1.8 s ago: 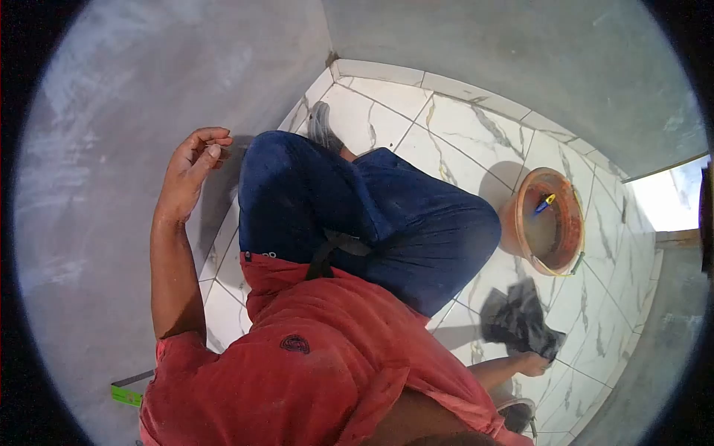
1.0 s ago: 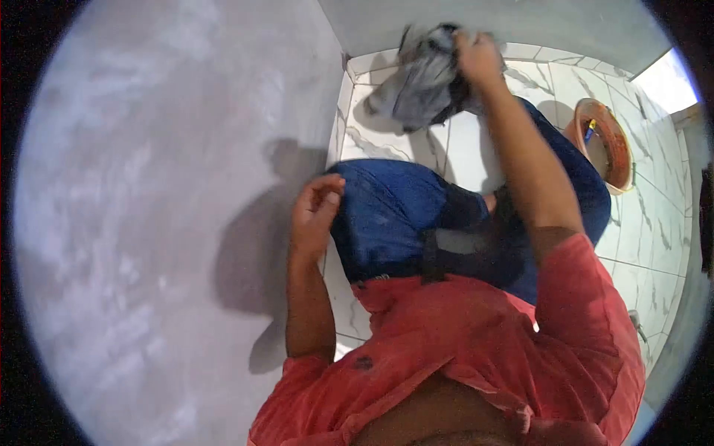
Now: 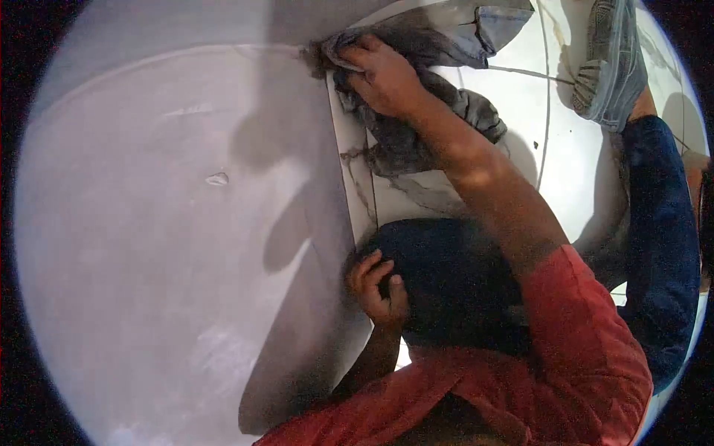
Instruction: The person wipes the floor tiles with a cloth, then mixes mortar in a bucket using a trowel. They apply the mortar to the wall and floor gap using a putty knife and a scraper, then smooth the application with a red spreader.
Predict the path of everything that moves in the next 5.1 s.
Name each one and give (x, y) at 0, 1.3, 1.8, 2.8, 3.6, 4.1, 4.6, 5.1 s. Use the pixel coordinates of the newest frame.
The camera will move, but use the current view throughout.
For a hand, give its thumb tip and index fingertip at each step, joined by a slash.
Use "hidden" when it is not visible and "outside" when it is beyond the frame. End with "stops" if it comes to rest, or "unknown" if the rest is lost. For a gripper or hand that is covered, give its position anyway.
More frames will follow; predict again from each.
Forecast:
gray cloth rag: (424, 89) (414, 107) (424, 116) (420, 122) (429, 120) (428, 118) (423, 128) (444, 122)
right hand: (354, 78)/(341, 52) (345, 97)/(347, 69) (360, 121)/(358, 97) (359, 128)/(346, 102) (359, 118)/(363, 94) (372, 108)/(367, 84) (372, 85)/(365, 69) (417, 47)/(417, 21)

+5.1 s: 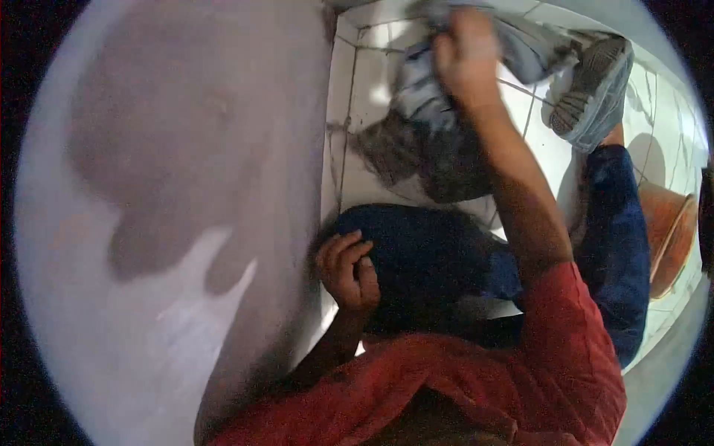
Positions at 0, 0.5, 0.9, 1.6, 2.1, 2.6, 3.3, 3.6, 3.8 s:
gray cloth rag: (441, 111) (459, 103) (423, 69) (437, 56) (440, 61) (450, 56) (453, 49) (547, 66) (547, 56)
left hand: (365, 257)/(367, 246) (373, 263)/(372, 248) (378, 264)/(375, 250) (384, 271)/(379, 257) (380, 261)/(377, 251) (374, 266)/(372, 253) (378, 264)/(380, 254) (373, 269)/(373, 258) (380, 269)/(380, 257)
right hand: (438, 38)/(445, 17) (499, 53)/(512, 42) (369, 67)/(370, 50) (387, 67)/(388, 51) (366, 75)/(368, 61) (369, 67)/(373, 52) (380, 60)/(384, 43) (509, 44)/(522, 40) (503, 21)/(515, 26)

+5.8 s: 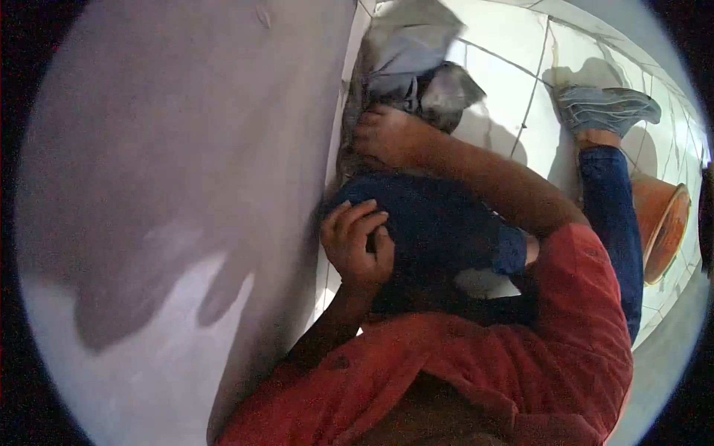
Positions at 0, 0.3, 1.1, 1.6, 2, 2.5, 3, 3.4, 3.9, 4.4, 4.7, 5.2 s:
gray cloth rag: (404, 80) (451, 38) (502, 120) (388, 250) (413, 99) (515, 50) (517, 48) (545, 51) (564, 68) (475, 55) (512, 103) (445, 84)
left hand: (379, 228)/(381, 215) (377, 227)/(379, 213) (358, 285)/(355, 271) (392, 277)/(369, 273) (398, 146)/(366, 126) (467, 71)/(464, 46) (503, 52)/(476, 20) (516, 49)/(502, 22) (550, 73)/(552, 51) (452, 44)/(430, 22) (504, 97)/(509, 71) (408, 70)/(411, 58)
right hand: (379, 149)/(362, 133) (400, 68)/(402, 43) (529, 91)/(515, 82) (617, 345)/(625, 298) (648, 294)/(646, 278) (632, 260)/(630, 251) (629, 256)/(627, 250) (624, 259)/(623, 252) (628, 258)/(626, 250) (629, 252)/(626, 244) (629, 258)/(624, 250) (630, 265)/(627, 253)

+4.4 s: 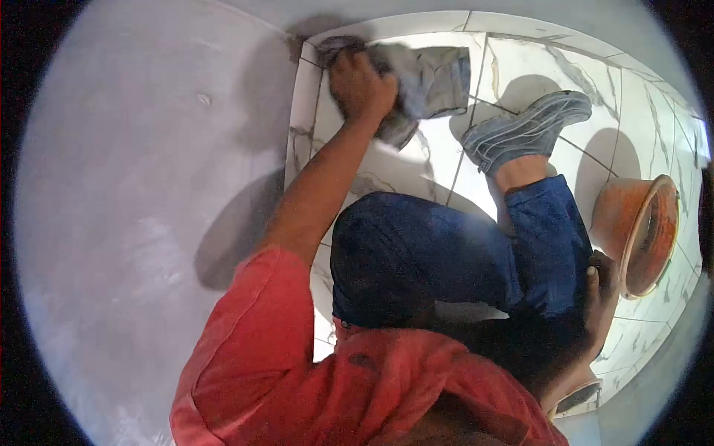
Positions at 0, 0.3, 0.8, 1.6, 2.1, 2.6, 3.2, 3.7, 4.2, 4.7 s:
gray cloth rag: (404, 87) (432, 127) (374, 119) (359, 132) (378, 87) (346, 78) (336, 100) (345, 87) (346, 92) (379, 80)
left hand: (386, 80)/(364, 63) (433, 122)/(436, 95) (343, 112)/(346, 100) (329, 100)/(320, 96) (330, 60)/(336, 60) (326, 40)/(322, 40) (362, 34)/(320, 32) (345, 40)/(307, 39) (359, 38)/(327, 36) (406, 80)/(369, 64)
right hand: (594, 264)/(594, 257) (595, 271)/(592, 263) (598, 279)/(597, 266) (592, 290)/(598, 273) (596, 278)/(596, 263) (594, 273)/(595, 260) stops

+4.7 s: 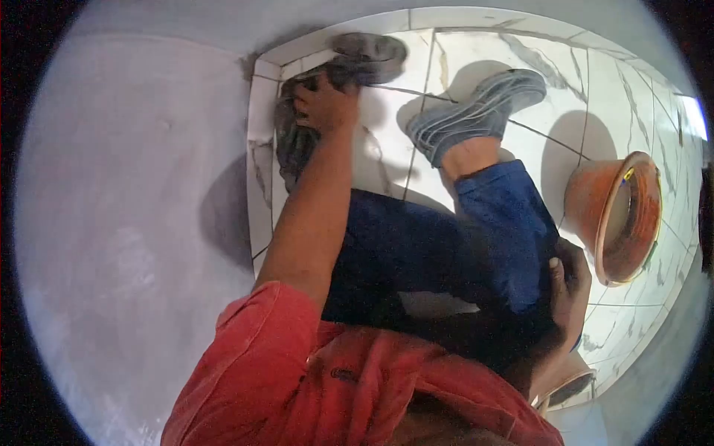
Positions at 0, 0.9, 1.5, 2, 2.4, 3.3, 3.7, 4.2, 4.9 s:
gray cloth rag: (326, 87) (348, 65) (500, 36) (420, 60) (485, 14) (361, 149) (562, 63) (467, 81) (354, 86)
left hand: (354, 84)/(318, 72) (313, 84)/(296, 71) (452, 26)/outside (405, 73)/(398, 58) (483, 24)/outside (294, 172)/(288, 155) (311, 178)/(299, 153) (311, 176)/(297, 151) (316, 174)/(303, 148)
right hand: (558, 257)/(561, 245) (555, 255)/(561, 244) (554, 264)/(559, 251) (554, 254)/(562, 241) (553, 268)/(559, 255) (349, 182)/(360, 150) (546, 65)/(566, 69) (442, 124)/(477, 104) (319, 105)/(316, 85)

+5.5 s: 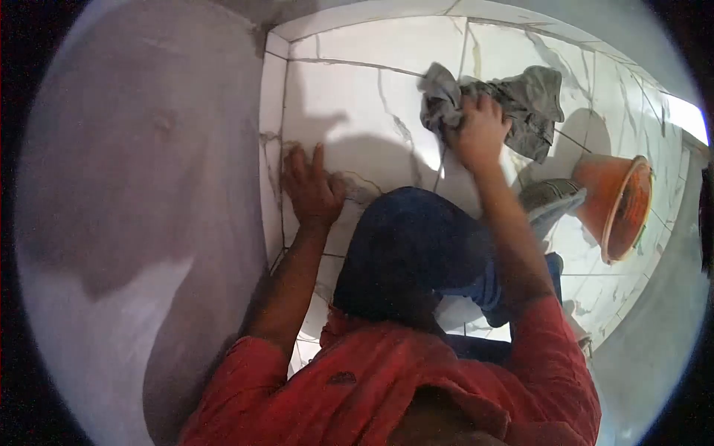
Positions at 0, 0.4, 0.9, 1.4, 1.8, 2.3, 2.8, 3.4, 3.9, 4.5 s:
gray cloth rag: (496, 107) (391, 57) (363, 61) (321, 80) (328, 57) (386, 53) (478, 52) (515, 59) (495, 48) (494, 45)
left hand: (335, 175)/(317, 146) (334, 176)/(319, 146) (336, 177)/(317, 148) (330, 181)/(316, 166) (329, 182)/(319, 170) (329, 182)/(320, 168) (328, 180)/(321, 167) (325, 177)/(316, 165) (324, 189)/(309, 178) (320, 184)/(311, 174)
right hand: (457, 122)/(470, 99) (364, 97)/(357, 83) (331, 95)/(323, 83) (309, 131)/(301, 117) (305, 96)/(291, 74) (355, 68)/(356, 42) (414, 39)/(432, 23) (481, 39)/(494, 36) (469, 58)/(475, 49) (466, 69)/(471, 45)

